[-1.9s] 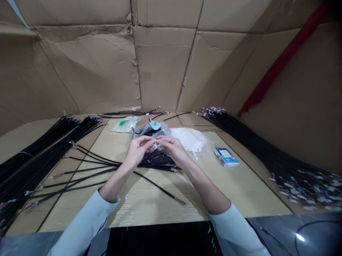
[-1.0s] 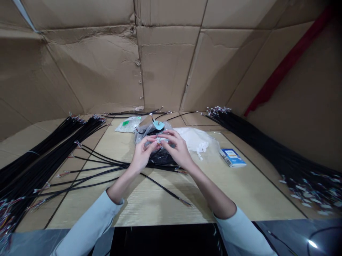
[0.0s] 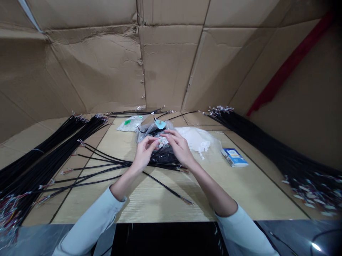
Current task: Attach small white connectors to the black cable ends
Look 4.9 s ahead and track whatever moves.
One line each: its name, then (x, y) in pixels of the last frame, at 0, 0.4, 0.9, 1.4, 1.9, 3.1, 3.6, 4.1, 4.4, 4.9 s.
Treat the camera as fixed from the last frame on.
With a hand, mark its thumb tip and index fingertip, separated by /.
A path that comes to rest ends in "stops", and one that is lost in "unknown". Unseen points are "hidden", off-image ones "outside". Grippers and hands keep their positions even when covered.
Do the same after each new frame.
black cable with colored wire ends: (108, 181) (107, 181) (107, 181) (105, 182) (100, 181) (99, 180) (98, 180) (100, 180) stops
left hand: (160, 141)/(159, 141) (159, 140)/(158, 141) (159, 141)/(158, 141) (169, 140)/(169, 140) (164, 136)/(163, 135) (162, 137)/(162, 138) (159, 133)/(160, 133) (163, 135)/(163, 135) (165, 135)/(164, 135) (166, 136)/(165, 137)
right hand: (167, 135)/(159, 134) (164, 140)/(162, 139) (165, 140)/(164, 138) (165, 144)/(163, 141) (164, 141)/(165, 130) (162, 145)/(162, 145) (163, 143)/(162, 141) (163, 140)/(160, 140) (161, 142)/(160, 143) (162, 142)/(162, 143)

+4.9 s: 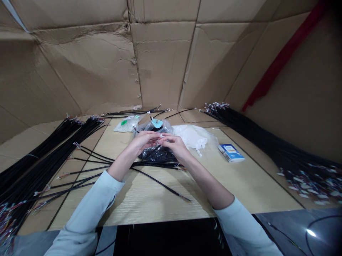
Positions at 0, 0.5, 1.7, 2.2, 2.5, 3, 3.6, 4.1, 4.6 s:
right hand: (159, 142)/(159, 142) (166, 139)/(168, 142) (161, 139)/(160, 139) (161, 141)/(162, 143) stops

